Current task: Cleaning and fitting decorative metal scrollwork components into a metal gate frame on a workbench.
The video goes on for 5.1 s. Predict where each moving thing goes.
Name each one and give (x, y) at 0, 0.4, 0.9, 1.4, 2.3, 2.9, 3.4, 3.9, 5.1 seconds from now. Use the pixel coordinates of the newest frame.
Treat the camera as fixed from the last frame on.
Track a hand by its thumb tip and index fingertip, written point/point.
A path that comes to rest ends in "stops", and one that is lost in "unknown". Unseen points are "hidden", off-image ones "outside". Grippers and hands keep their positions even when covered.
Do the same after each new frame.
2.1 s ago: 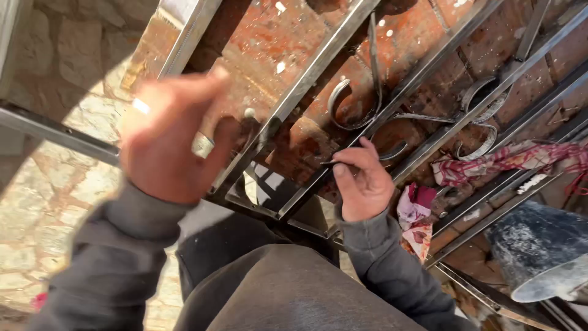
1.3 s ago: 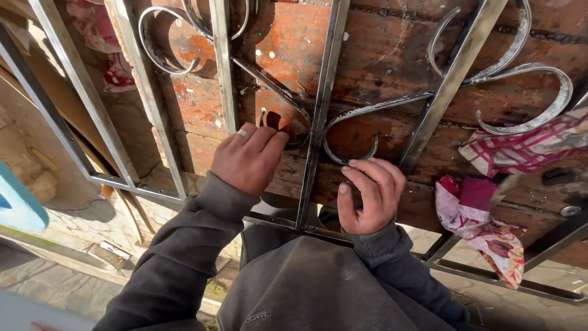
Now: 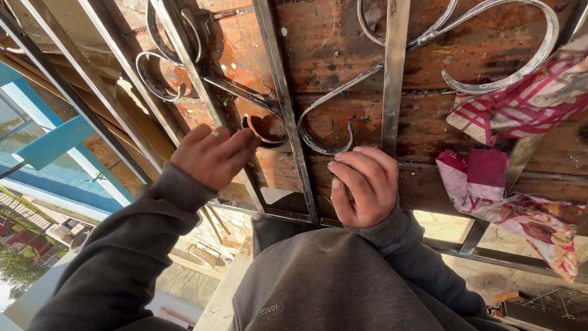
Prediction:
left hand: (247, 154)/(257, 137) (253, 163)/(261, 139) (261, 157)/(266, 140) (289, 162)/(281, 132) (289, 160)/(285, 133) (279, 163)/(278, 137) (248, 159)/(256, 140) (242, 155)/(247, 139) (235, 148)/(248, 137)
right hand: (334, 177)/(333, 164) (335, 177)/(332, 164) (333, 175)/(330, 162) (335, 177)/(334, 163) (326, 176)/(325, 161) (325, 174)/(325, 162) (319, 177)/(321, 164) (317, 180)/(318, 167) (317, 161)/(321, 147)

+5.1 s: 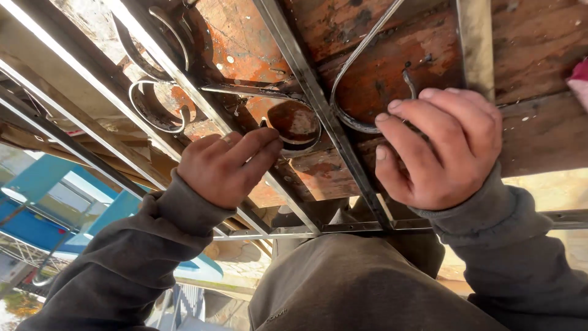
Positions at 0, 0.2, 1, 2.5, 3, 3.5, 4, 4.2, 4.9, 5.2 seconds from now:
left hand: (264, 159)/(276, 139) (262, 153)/(272, 141) (285, 152)/(289, 147) (216, 169)/(207, 155) (214, 170)/(210, 155) (217, 169)/(214, 155) (221, 173)/(218, 157) (221, 172)/(217, 157) (222, 173)/(220, 156) (222, 174)/(222, 155)
right hand: (381, 138)/(382, 115) (386, 130)/(386, 98) (413, 130)/(402, 109) (298, 156)/(288, 124) (268, 167)/(266, 133) (263, 179)/(271, 138) (284, 165)/(267, 121) (282, 177)/(269, 130) (288, 159)/(274, 126) (286, 141)/(273, 123)

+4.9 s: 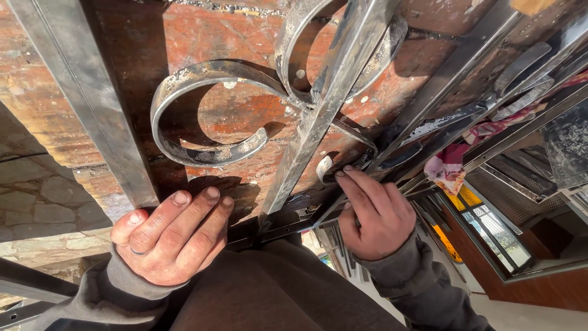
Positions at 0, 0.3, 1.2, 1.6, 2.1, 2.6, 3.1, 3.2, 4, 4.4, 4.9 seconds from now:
left hand: (219, 221)/(226, 200) (217, 223)/(227, 198) (216, 217)/(226, 198) (214, 220)/(221, 196) (216, 219)/(225, 196) (214, 216)/(222, 198) (210, 217)/(219, 198) (212, 217)/(221, 196) (212, 220)/(215, 197) (212, 223)/(210, 194) (218, 220)/(210, 192)
right hand: (344, 206)/(334, 173) (343, 189)/(335, 171) (344, 182)/(339, 171) (329, 199)/(328, 176) (349, 205)/(340, 178) (368, 194)/(350, 172) (343, 216)/(327, 175) (329, 223)/(320, 175) (331, 222)/(322, 172) (341, 229)/(325, 176) (362, 205)/(339, 164)

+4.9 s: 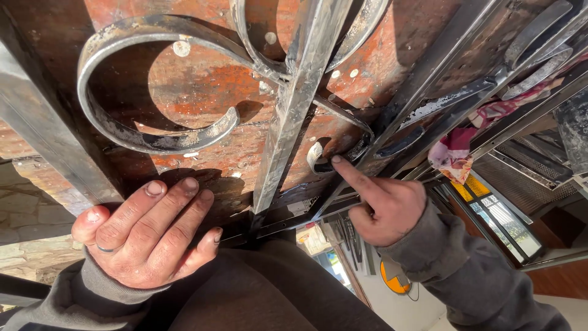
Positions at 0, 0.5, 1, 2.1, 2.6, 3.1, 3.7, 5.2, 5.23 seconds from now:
left hand: (212, 220)/(202, 191) (219, 234)/(204, 200) (223, 231)/(205, 193) (227, 232)/(211, 192) (239, 223)/(207, 182) (236, 227)/(204, 189) (230, 233)/(208, 191) (225, 233)/(204, 195) (226, 233)/(204, 195)
right hand: (364, 199)/(338, 156) (372, 196)/(343, 156) (363, 200)/(340, 157) (341, 209)/(324, 161) (348, 214)/(326, 164) (358, 214)/(330, 159) (359, 207)/(326, 155) (361, 209)/(327, 162) (358, 208)/(325, 162)

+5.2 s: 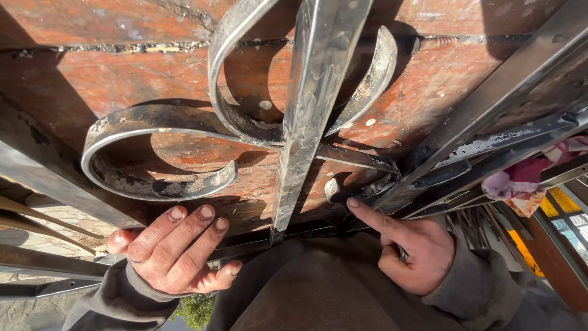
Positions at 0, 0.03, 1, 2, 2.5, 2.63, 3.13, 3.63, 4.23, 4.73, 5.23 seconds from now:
left hand: (239, 262)/(224, 224) (240, 262)/(224, 225) (240, 258)/(221, 221) (237, 261)/(221, 224) (229, 263)/(217, 222) (230, 265)/(219, 224) (219, 267)/(215, 223) (212, 270)/(208, 226) (202, 266)/(194, 225) unknown
right hand: (382, 249)/(349, 199) (379, 248)/(347, 199) (371, 235)/(350, 192) (379, 235)/(354, 191) (358, 227)/(350, 193) (348, 231)/(342, 193) (366, 224)/(356, 185) (405, 203)/(372, 171) (382, 192)/(364, 184) (420, 191)/(394, 168) (391, 223)/(377, 195)

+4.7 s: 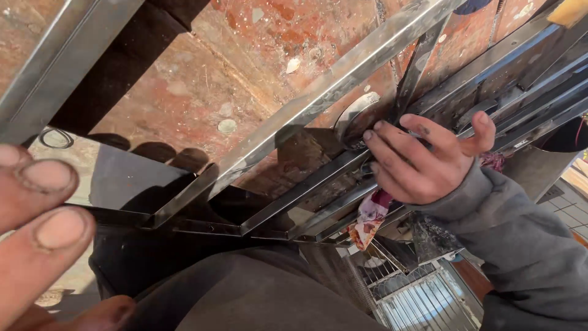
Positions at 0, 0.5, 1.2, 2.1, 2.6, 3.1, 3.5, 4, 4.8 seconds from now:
pink and white floral rag: (369, 219) (369, 219) (369, 219) (369, 219) (369, 219) (369, 219) (369, 219) (369, 225) (398, 103)
right hand: (381, 163)/(375, 133) (359, 188)/(360, 153) (372, 192)/(368, 148) (366, 177)/(366, 119) (345, 131)/(363, 106) (339, 128)/(355, 111) (324, 180)/(335, 171) (371, 239)/(390, 235) (358, 228)/(376, 219)

